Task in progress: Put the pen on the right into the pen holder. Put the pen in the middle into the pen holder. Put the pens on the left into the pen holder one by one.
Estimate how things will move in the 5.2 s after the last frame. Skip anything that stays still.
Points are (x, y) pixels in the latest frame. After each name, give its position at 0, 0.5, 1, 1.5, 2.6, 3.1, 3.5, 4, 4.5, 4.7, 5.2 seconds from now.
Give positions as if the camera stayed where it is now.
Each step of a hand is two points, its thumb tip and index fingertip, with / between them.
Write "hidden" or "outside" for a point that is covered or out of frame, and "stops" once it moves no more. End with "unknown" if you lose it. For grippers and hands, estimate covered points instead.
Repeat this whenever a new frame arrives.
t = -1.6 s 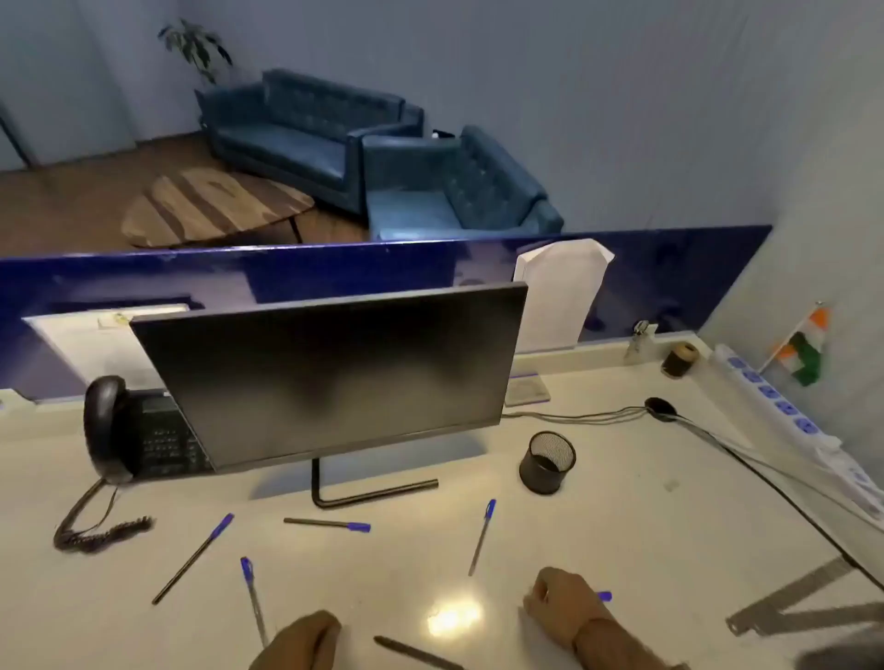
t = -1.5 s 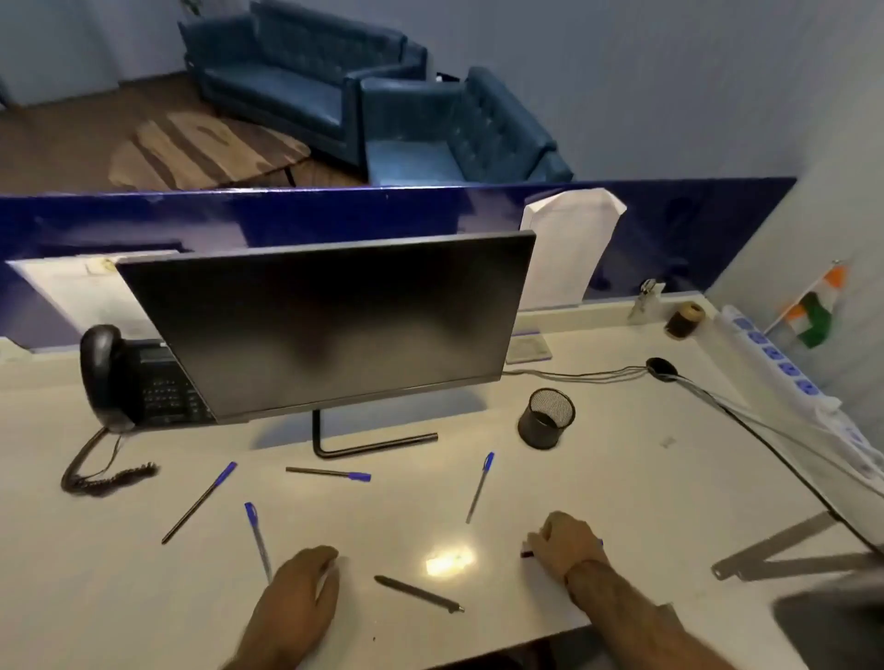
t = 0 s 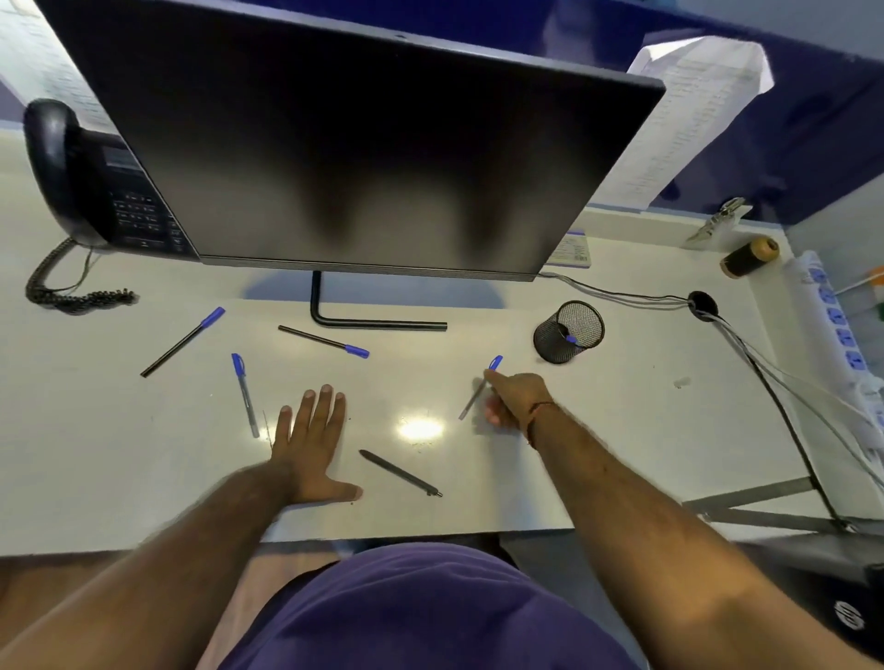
clear pen with blue cap: (481, 388) (540, 346) (578, 330) (586, 339) stops
dark pen with blue cap: (325, 341) (325, 341) (325, 341) (325, 341) (325, 341) (374, 331) (544, 300) (573, 337) hidden hidden hidden
clear pen with blue cap: (245, 395) (245, 395) (245, 395) (245, 395) (245, 395) (245, 395) (245, 395) (245, 395) (227, 377) (270, 370) (542, 288)
left hand: (365, 492)/(337, 394) (366, 494)/(334, 397) (367, 493)/(335, 396) (364, 493)/(335, 397) (348, 375)/(355, 345) (399, 344)/(403, 336) (545, 310)/(551, 294) (486, 327)/(492, 306) (226, 372)/(226, 370) (271, 371)/(271, 375) (529, 285)/(529, 274)
right hand: (488, 375)/(491, 397) (528, 342)/(526, 344) (580, 337)/(592, 324) (416, 477)/(427, 477) (538, 398)/(543, 399) (497, 535)/(543, 452) (501, 535)/(545, 453) (507, 540)/(544, 454) (514, 544)/(544, 452) stops

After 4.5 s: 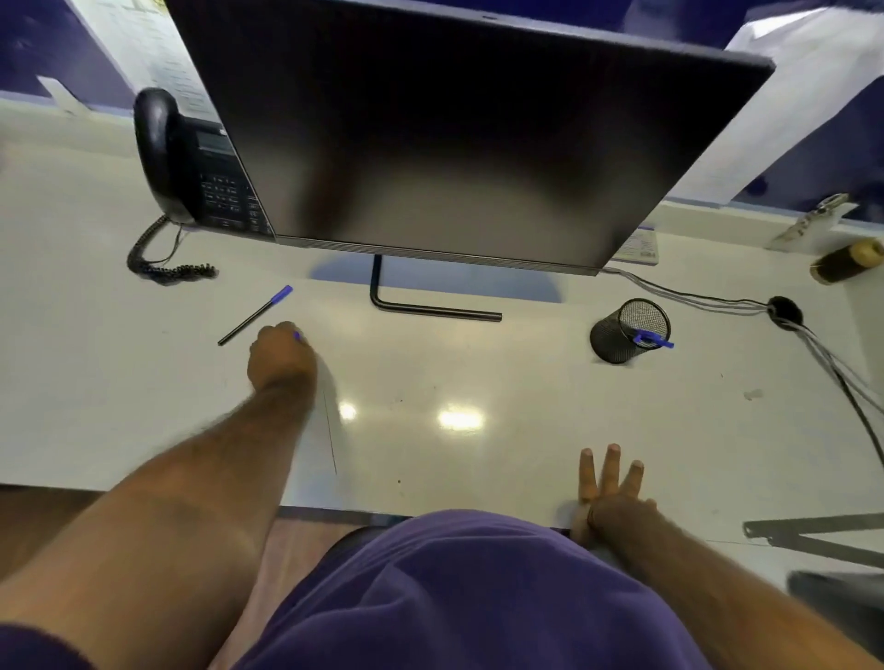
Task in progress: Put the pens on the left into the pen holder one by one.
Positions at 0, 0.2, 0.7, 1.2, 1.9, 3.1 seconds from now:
clear pen with blue cap: (293, 351) (331, 347) (609, 282) (662, 320) stops
dark pen with blue cap: (256, 315) (256, 315) (256, 315) (256, 315) (296, 334) (644, 336)
left hand: (292, 346)/(291, 344) (331, 348)/(331, 352) (595, 278)/(596, 266) (564, 306)/(571, 299) (322, 334)/(330, 329) (540, 324)/(544, 313)

